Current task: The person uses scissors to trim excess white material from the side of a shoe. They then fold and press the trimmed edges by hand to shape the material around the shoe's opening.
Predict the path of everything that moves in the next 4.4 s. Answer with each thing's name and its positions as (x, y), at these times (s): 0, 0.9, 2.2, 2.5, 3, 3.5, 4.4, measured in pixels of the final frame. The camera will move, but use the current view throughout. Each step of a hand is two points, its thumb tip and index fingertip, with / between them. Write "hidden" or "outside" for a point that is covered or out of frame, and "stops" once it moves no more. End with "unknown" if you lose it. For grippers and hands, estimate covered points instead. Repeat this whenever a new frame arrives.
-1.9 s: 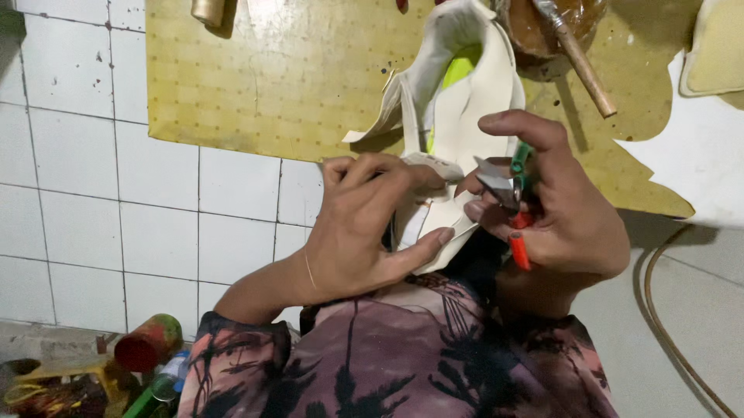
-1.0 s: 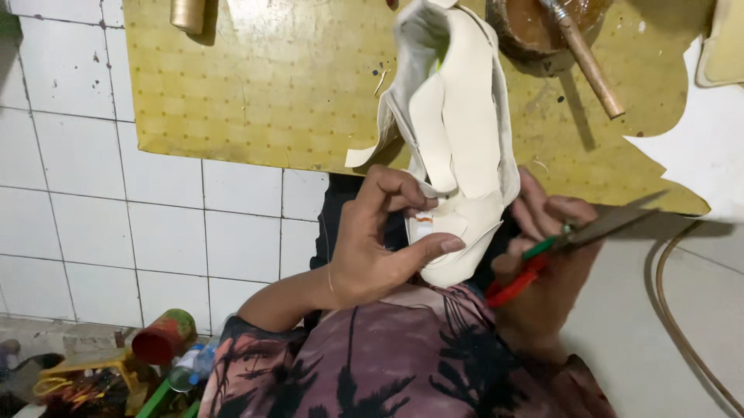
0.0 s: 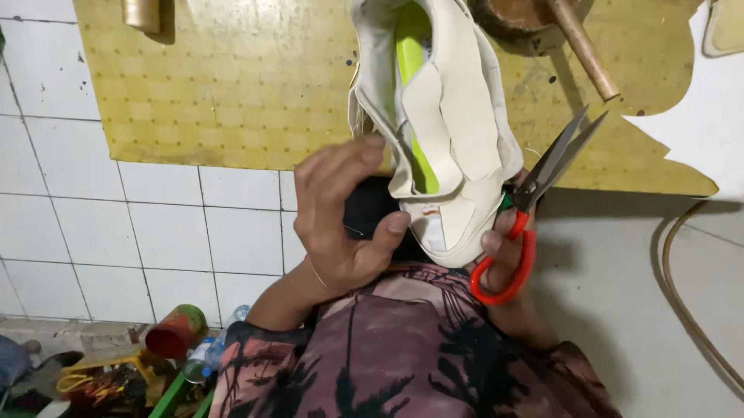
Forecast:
scissors with red and green handles: (525, 195) (529, 200) (502, 290) (500, 295) (501, 292) stops
left hand: (403, 218)/(378, 168) (467, 231)/(423, 160) (446, 200)/(407, 138) (449, 200)/(411, 140) (451, 199)/(409, 140) (453, 204)/(419, 149) (446, 203)/(407, 152)
right hand: (484, 242)/(500, 177) (478, 241)/(507, 179) (524, 321)/(470, 324) (530, 323)/(472, 333) (536, 316)/(474, 332) (504, 313)/(480, 332) (525, 319)/(477, 323)

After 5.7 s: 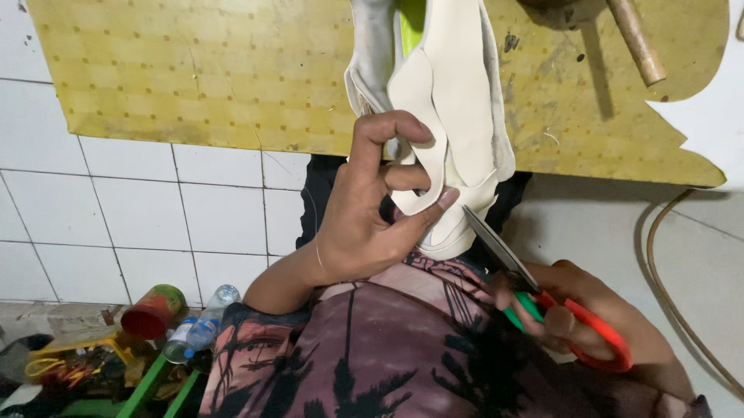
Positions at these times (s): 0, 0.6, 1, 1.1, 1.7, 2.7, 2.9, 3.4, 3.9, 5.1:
scissors with red and green handles: (530, 288) (537, 284) (534, 281) (534, 281) (532, 275) (532, 284) (535, 281) (537, 278) (536, 276) (539, 272)
left hand: (452, 198)/(424, 198) (451, 198)/(414, 208) (446, 199)/(418, 195) (446, 198)/(418, 192) (442, 198)/(420, 145) (451, 200)/(424, 188) (449, 199)/(422, 167) (445, 200)/(417, 144) (444, 200)/(421, 144) (443, 199)/(423, 145)
right hand: (566, 305)/(506, 322) (533, 312)/(508, 315) (572, 308)/(501, 320) (570, 308)/(499, 318) (552, 301)/(506, 314) (570, 304)/(501, 323) (534, 303)/(504, 319) (542, 318)/(512, 318) (552, 298)/(516, 314) (548, 303)/(513, 315)

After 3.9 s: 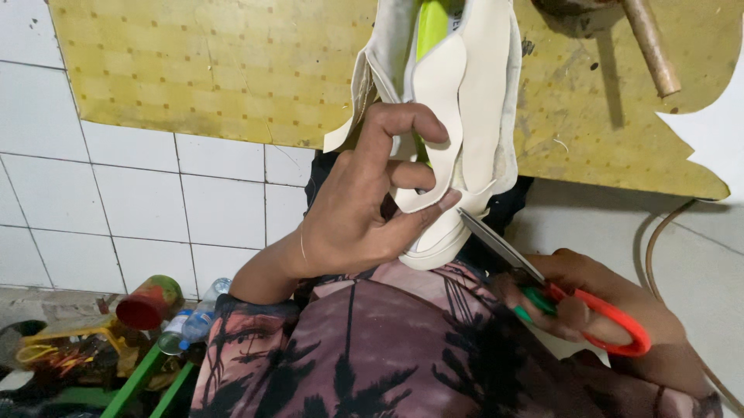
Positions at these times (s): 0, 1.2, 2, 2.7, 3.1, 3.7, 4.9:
white sneaker with green insole: (445, 102) (447, 103) (447, 104) (453, 106) (452, 112) (456, 113) (447, 110)
scissors with red and green handles: (541, 281) (543, 276) (538, 276) (546, 287) (525, 293) (521, 290) (530, 277)
left hand: (455, 201)/(435, 145) (455, 200)/(438, 146) (454, 201)/(439, 148) (454, 203)/(438, 151) (454, 205)/(429, 156) (462, 205)/(436, 160) (449, 207)/(429, 152)
right hand: (558, 303)/(518, 317) (551, 308)/(516, 319) (583, 300)/(518, 315) (599, 311)/(520, 335) (591, 318)/(502, 337) (563, 301)/(498, 331) (585, 300)/(513, 323)

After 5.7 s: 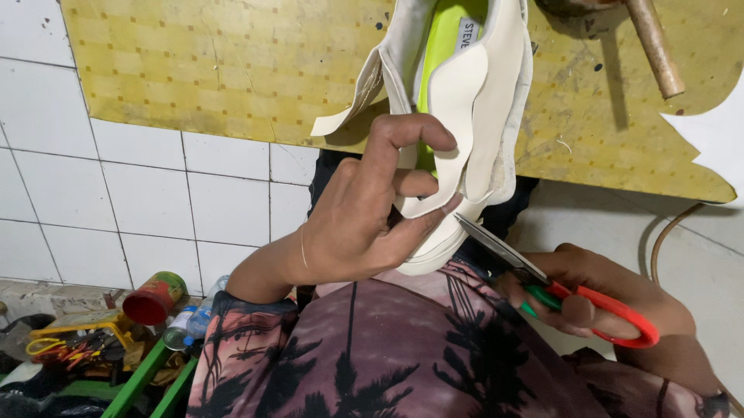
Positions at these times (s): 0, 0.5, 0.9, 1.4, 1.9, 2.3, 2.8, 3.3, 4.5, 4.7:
scissors with red and green handles: (538, 279) (539, 276) (541, 277) (538, 294) (529, 288) (527, 287) (524, 286) (530, 285) (539, 282) (540, 283)
right hand: (570, 307)/(525, 318) (554, 311)/(523, 316) (537, 305)/(523, 316) (573, 313)/(511, 334) (571, 303)/(515, 334) (584, 309)/(504, 329) (585, 307)/(502, 328) (578, 309)/(507, 326) (566, 308)/(515, 320) (573, 306)/(520, 321)

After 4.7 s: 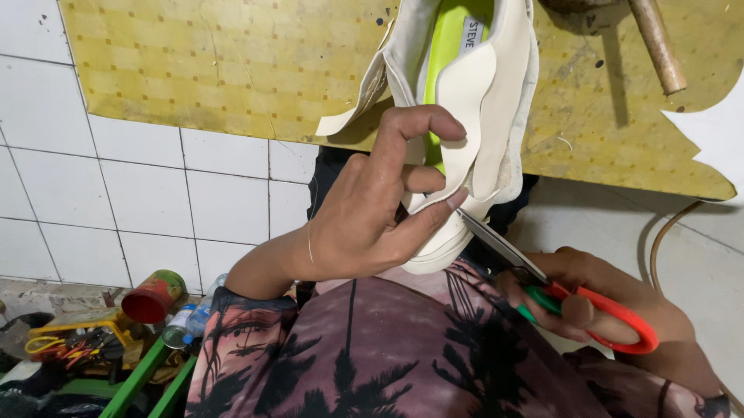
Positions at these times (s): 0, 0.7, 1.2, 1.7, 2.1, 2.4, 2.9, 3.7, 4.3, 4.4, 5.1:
scissors with red and green handles: (541, 280) (541, 280) (541, 279) (543, 276) (542, 276) (544, 276) (548, 283) (534, 287) (534, 299) (533, 298) (539, 292)
left hand: (461, 200)/(449, 141) (460, 200)/(451, 144) (459, 198)/(451, 146) (459, 195)/(455, 143) (462, 194)/(455, 142) (459, 195)/(456, 145) (470, 202)/(457, 146) (458, 195)/(442, 141) (474, 219)/(455, 153) (477, 225)/(453, 152) (475, 226)/(451, 154)
right hand: (573, 302)/(519, 317) (577, 301)/(507, 315) (573, 304)/(520, 317) (552, 300)/(518, 314) (561, 300)/(519, 312) (557, 296)/(519, 313) (588, 306)/(522, 326) (580, 308)/(514, 334) (594, 321)/(501, 339) (606, 316)/(546, 370) (605, 294)/(530, 345)

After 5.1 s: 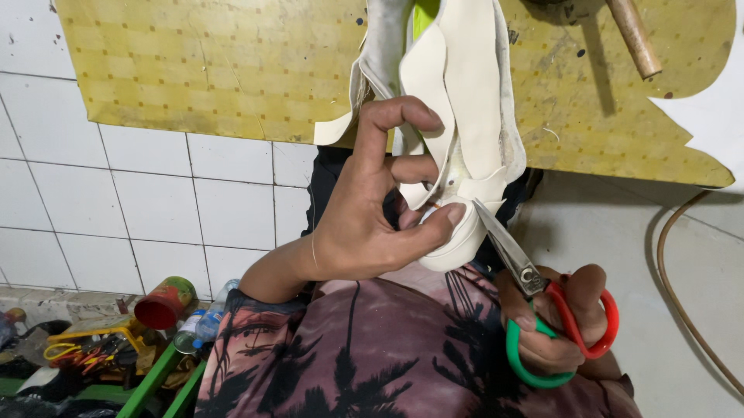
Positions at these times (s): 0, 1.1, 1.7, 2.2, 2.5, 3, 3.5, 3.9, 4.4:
white sneaker with green insole: (444, 104) (435, 105) (440, 108) (436, 108) (434, 106) (398, 115) (376, 201) (386, 241) (423, 173)
scissors with red and green handles: (531, 281) (567, 185) (554, 172) (537, 184) (527, 171) (641, 197) (681, 148) (648, 106) (659, 76)
left hand: (459, 213)/(430, 142) (454, 223)/(422, 158) (455, 224)/(426, 159) (449, 222)/(423, 157) (444, 220)/(420, 151) (404, 207)/(352, 134) (397, 318)/(378, 271) (412, 296)/(378, 234) (425, 212)/(459, 148)
right hand: (597, 280)/(524, 335) (477, 222)/(526, 194) (469, 213)/(513, 181) (456, 212)/(497, 191) (446, 206)/(491, 184) (621, 187)/(593, 179) (632, 169)/(686, 160) (634, 142)/(655, 109) (638, 121)/(675, 83)

